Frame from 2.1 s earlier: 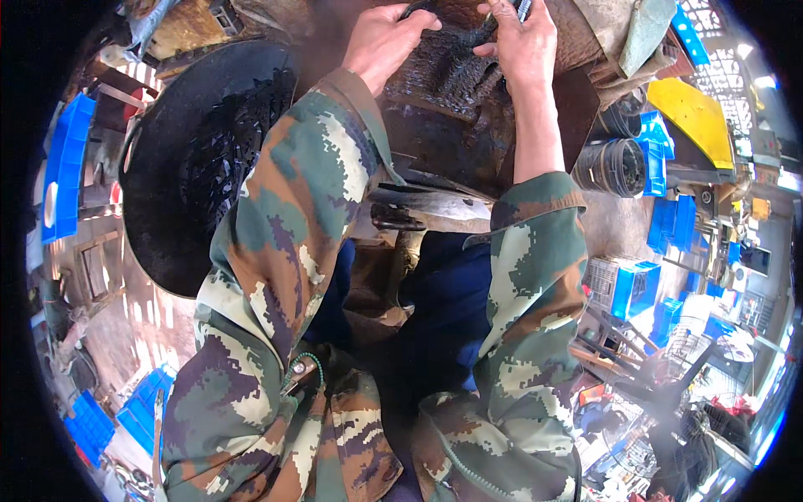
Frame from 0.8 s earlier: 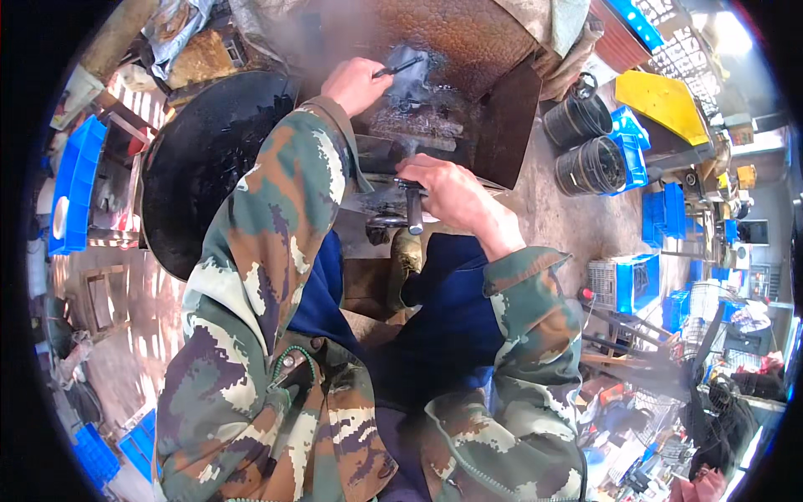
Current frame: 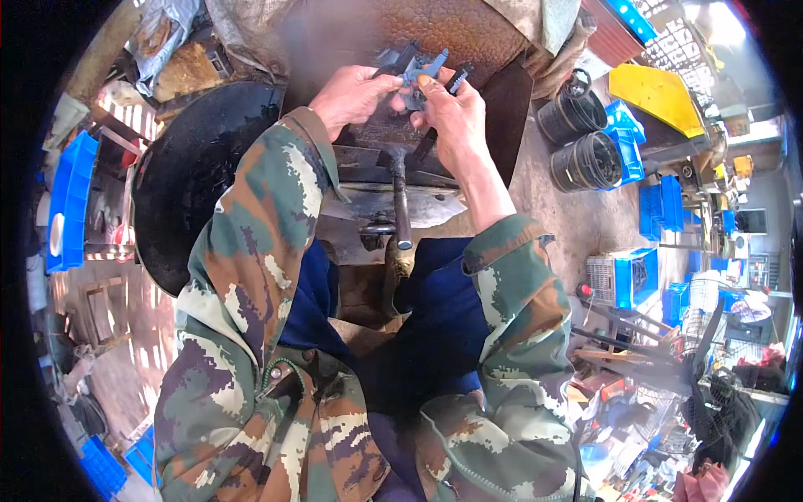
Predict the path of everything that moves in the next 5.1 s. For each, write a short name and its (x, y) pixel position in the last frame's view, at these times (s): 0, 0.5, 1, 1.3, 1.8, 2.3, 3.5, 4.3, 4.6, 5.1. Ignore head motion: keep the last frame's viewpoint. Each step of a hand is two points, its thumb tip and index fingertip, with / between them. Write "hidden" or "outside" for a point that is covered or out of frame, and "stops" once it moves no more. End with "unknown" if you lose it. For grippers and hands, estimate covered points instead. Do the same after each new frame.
black serrated plier half: (452, 88) (469, 98) (485, 101) (483, 100) (475, 83) (426, 92) (503, 62) (494, 53) (504, 46) (603, 41)
black flat plier half: (386, 65) (374, 70) (379, 99) (390, 85) (418, 52) (403, 54) (418, 3) outside outside outside
black wire stripper piece: (419, 78) (436, 92) (447, 100) (444, 96) (438, 70) (421, 59) (463, 17) (475, 17) (486, 3) outside
left hand: (401, 80)/(403, 93) (365, 85)/(368, 95) (369, 109)/(374, 107) (367, 105)/(374, 100) (423, 60)/(434, 68) (427, 70)/(423, 71) (423, 16)/(434, 25) (457, 8)/(462, 21) outside/(474, 6) outside
right hand: (425, 77)/(421, 74) (444, 85)/(437, 88) (457, 93)/(447, 97) (459, 88)/(449, 91) (449, 69)/(442, 70) (406, 98)/(399, 89) (481, 55)/(460, 57) (468, 47)/(455, 59) (471, 43)/(470, 50) (563, 14)/(551, 15)

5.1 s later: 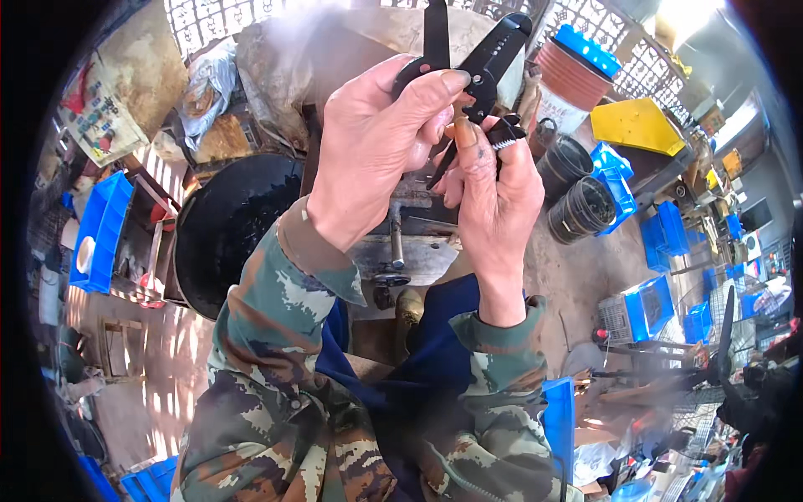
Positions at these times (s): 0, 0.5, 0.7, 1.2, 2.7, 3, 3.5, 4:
black serrated plier half: (503, 136) (525, 104) (509, 111) (485, 139) (470, 159) (473, 160) stops
black flat plier half: (424, 69) (442, 26) (428, 38) (408, 73) (376, 100) (378, 100) (380, 102) (376, 108)
black wire stripper piece: (478, 88) (496, 50) (481, 59) (462, 88) (445, 110) stops
left hand: (449, 69)/(458, 82) (470, 35)/(475, 54) (456, 49)/(463, 63) (432, 87)/(439, 94) (401, 112)/(409, 108) (401, 114)/(413, 107) (408, 115)/(419, 112) (404, 114)/(415, 118)
right hand: (464, 128)/(465, 123) (480, 101)/(480, 95) (471, 110)/(468, 103) (448, 144)/(446, 129) (424, 165)/(420, 145) (425, 167)/(426, 142) stops

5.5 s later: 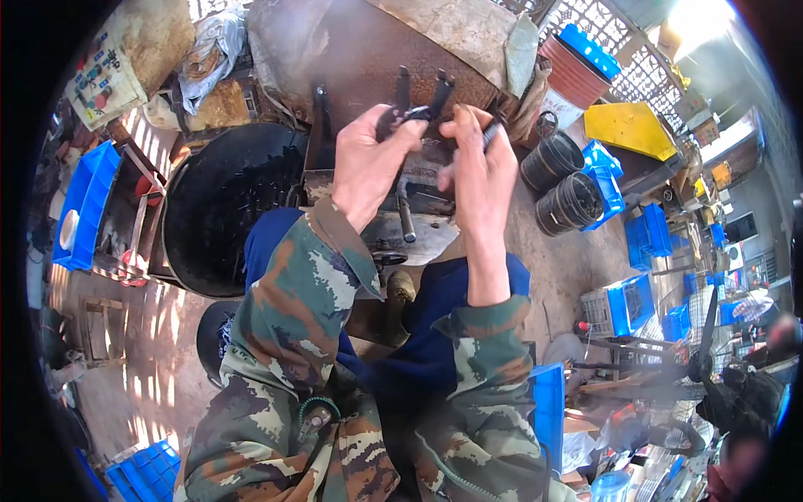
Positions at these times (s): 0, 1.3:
black serrated plier half: (491, 129) (448, 261)
black flat plier half: (397, 110) (377, 101)
black wire stripper piece: (433, 110) (406, 153)
left hand: (422, 123)/(420, 124) (373, 106)/(382, 110)
right hand: (459, 120)/(455, 125) (433, 266)/(413, 246)

